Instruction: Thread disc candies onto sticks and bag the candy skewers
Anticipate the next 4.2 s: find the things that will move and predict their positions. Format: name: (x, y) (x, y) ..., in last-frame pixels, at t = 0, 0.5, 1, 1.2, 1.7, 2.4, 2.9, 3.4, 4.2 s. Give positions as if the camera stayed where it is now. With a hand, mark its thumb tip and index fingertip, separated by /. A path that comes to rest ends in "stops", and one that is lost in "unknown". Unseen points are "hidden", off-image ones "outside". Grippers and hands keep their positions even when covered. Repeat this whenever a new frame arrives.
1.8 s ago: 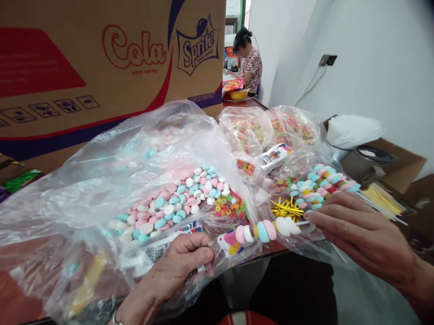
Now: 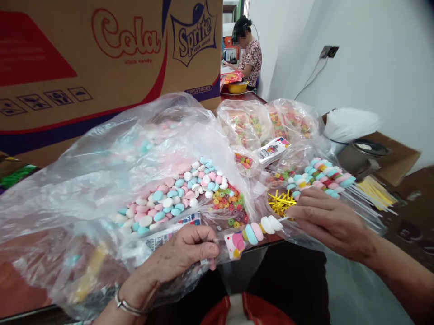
pastel candy skewer with white end discs: (250, 235) (246, 236) (246, 240) (240, 253) (242, 264) (234, 270) (234, 272) (234, 263) (231, 264)
clear printed candy wrapper: (210, 253) (211, 254) (214, 268) (218, 290) (225, 307) (221, 290) (222, 297) (225, 277) (225, 283)
left hand: (222, 247)/(215, 258) (221, 254)/(213, 261) (239, 271)/(238, 264) (250, 274)/(248, 263) (267, 291)/(253, 260) (247, 305)/(236, 285) (260, 311)/(240, 281) (255, 286)/(249, 254) (250, 300)/(243, 269)
right hand: (299, 219)/(289, 220) (290, 216)/(285, 223) (286, 215)/(279, 222) (275, 222)/(276, 231) (269, 230)/(277, 243) (267, 232)/(275, 246) (259, 234)/(269, 246) (260, 232)/(269, 245) (257, 235)/(257, 237)

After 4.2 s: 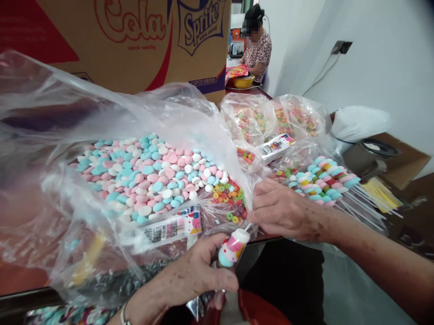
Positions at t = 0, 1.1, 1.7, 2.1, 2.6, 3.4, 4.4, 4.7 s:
pastel candy skewer with white end discs: (227, 256) (217, 274) (218, 255) (222, 254) (202, 277) (220, 273) (217, 258) (221, 257)
clear printed candy wrapper: (220, 275) (214, 279) (217, 259) (221, 258) (200, 280) (220, 274) (217, 259) (221, 259)
left hand: (244, 293)/(239, 263) (238, 227)/(240, 248) (225, 207)/(231, 219) (228, 217)/(231, 227) (227, 237)/(238, 256) (247, 251)/(239, 268) (234, 228)/(229, 244) (237, 227)/(233, 243)
right hand: (254, 229)/(255, 232) (236, 223)/(230, 215) (221, 237)/(222, 203) (230, 221)/(234, 221) (235, 235)/(230, 244) (246, 255)/(241, 251) (295, 190)/(288, 191) (295, 193)/(291, 197)

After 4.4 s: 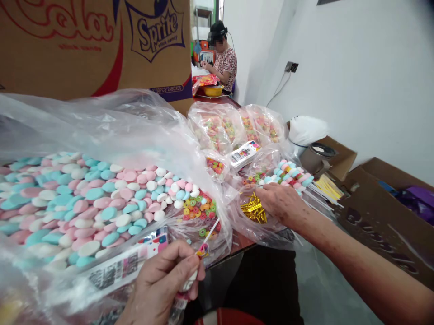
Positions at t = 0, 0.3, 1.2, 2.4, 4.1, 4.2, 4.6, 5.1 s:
pastel candy skewer with white end discs: (182, 298) (186, 296) (194, 293) hidden hidden hidden hidden hidden
clear printed candy wrapper: (181, 301) (185, 300) (193, 296) hidden hidden hidden hidden hidden
clear printed candy wrapper: hidden hidden hidden hidden (110, 281) (110, 281) (134, 266) (130, 269)
left hand: (202, 254)/(197, 274) (206, 253)/(201, 273) (207, 242)/(204, 246) (201, 276)/(209, 275) unknown
right hand: (265, 197)/(259, 198) (265, 199)/(262, 204) (215, 242)/(218, 262) (209, 274)/(202, 266) (173, 277)/(171, 295) (171, 283)/(170, 300) (177, 281)/(172, 298) (173, 263)/(171, 248)

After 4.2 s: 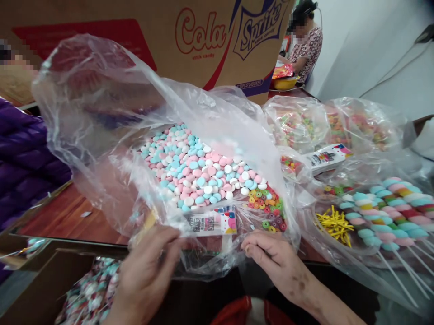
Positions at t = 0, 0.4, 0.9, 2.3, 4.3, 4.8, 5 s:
pastel candy skewer with pink end disc: hidden hidden hidden (384, 209) (304, 228) (303, 229) (308, 223)
clear printed candy wrapper: (209, 222) (215, 220) (221, 220) hidden hidden (238, 230) (239, 231)
left hand: (183, 243)/(183, 236) (217, 216)/(216, 222) (223, 217)/(222, 222) unknown
right hand: (248, 245)/(245, 257) (253, 247)/(247, 257) (250, 232)/(248, 219) (412, 232)/(405, 235) (360, 237)/(344, 236) (366, 236)/(349, 232) (372, 234)/(354, 228)

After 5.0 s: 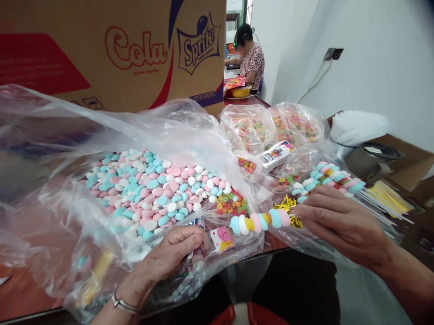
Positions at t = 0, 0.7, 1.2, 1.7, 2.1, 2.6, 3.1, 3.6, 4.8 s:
pastel candy skewer with pink end disc: (259, 222) (250, 237) (242, 242) (241, 267) (234, 286) (228, 261) (222, 276) (218, 292) (229, 249)
clear printed candy wrapper: (199, 249) (201, 253) (212, 257) (228, 299) (228, 301) (227, 267) (220, 283) (216, 298) (234, 245)
left hand: (205, 236)/(205, 256) (211, 236)/(205, 258) (221, 260)/(221, 273) (258, 277)/(258, 271) (251, 235)/(252, 251) (236, 224)/(238, 237) (235, 244)/(234, 254) (241, 257)/(244, 280) (235, 245)/(234, 263)
right hand: (303, 218)/(291, 217) (295, 227)/(285, 227) (284, 228)/(275, 228) (265, 245)/(263, 249) (257, 227)/(243, 209) (236, 250)/(238, 213) (238, 248)/(235, 234) (243, 240)/(239, 249) (291, 203)/(292, 210)

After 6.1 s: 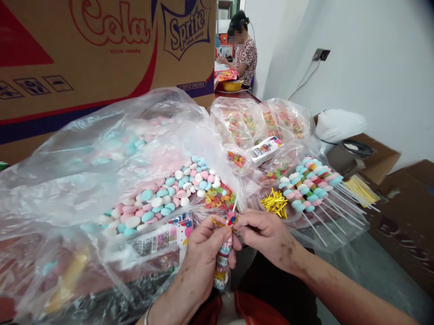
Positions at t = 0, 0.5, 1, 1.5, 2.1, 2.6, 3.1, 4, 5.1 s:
pastel candy skewer with pink end disc: (222, 262) (207, 276) (201, 291) hidden hidden hidden hidden hidden hidden
clear printed candy wrapper: (222, 265) (203, 280) (198, 293) hidden hidden hidden hidden hidden hidden
clear printed candy wrapper: hidden hidden hidden hidden hidden (156, 245) (156, 245) (166, 241) (215, 244)
left hand: (232, 225)/(229, 232) (232, 267)/(239, 272) (232, 283)/(238, 280) (218, 230)/(230, 228) (171, 217)/(213, 252) unknown
right hand: (242, 230)/(239, 242) (237, 263)/(228, 261) (235, 275)/(229, 271) (230, 221)/(231, 230) (224, 222)/(220, 233) (202, 272)/(196, 287) (215, 255)/(209, 264) (211, 252)/(204, 255) (230, 221)/(249, 236)

